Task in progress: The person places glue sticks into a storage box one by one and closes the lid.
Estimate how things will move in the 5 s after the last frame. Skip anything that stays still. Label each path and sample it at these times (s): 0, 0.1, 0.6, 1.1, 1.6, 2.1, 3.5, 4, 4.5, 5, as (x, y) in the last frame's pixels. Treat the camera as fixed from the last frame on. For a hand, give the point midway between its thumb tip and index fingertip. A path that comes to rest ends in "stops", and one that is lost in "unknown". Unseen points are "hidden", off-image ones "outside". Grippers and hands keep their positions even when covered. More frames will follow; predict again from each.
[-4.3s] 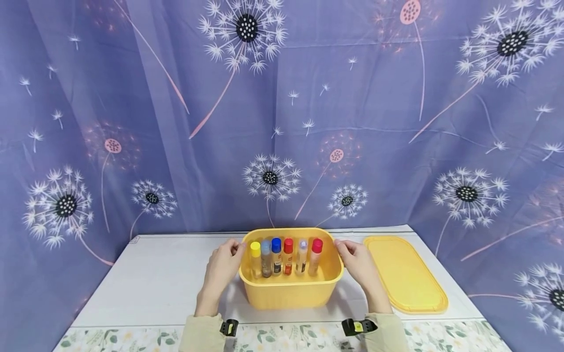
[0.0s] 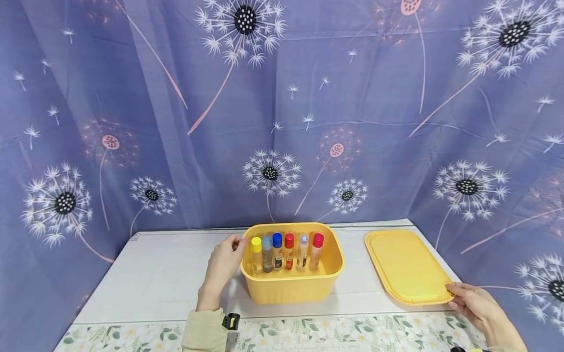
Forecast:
yellow plastic box lid: (409, 266) (410, 262) (412, 233) (409, 212) (387, 202) (370, 199) (340, 207) (328, 211) (312, 221) (300, 235)
left hand: (248, 242) (248, 242) (248, 242) (247, 242) (247, 241) (250, 217) (292, 204) (283, 205) (269, 211) (256, 234)
right hand: (447, 286) (448, 282) (452, 258) (451, 241) (432, 233) (415, 231) (386, 228) (380, 221) (360, 220) (348, 232)

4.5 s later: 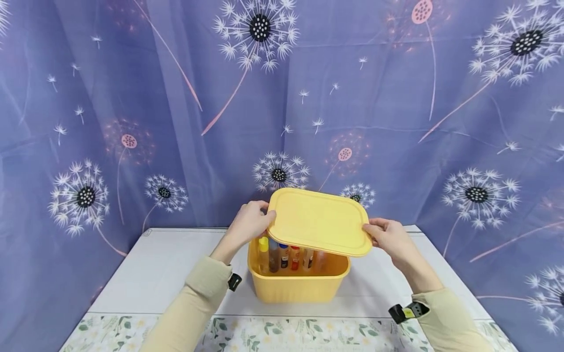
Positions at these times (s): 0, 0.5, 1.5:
yellow plastic box lid: (319, 222) (307, 235) hidden
left hand: (278, 211) (264, 233) unknown
right hand: (366, 223) (355, 235) unknown

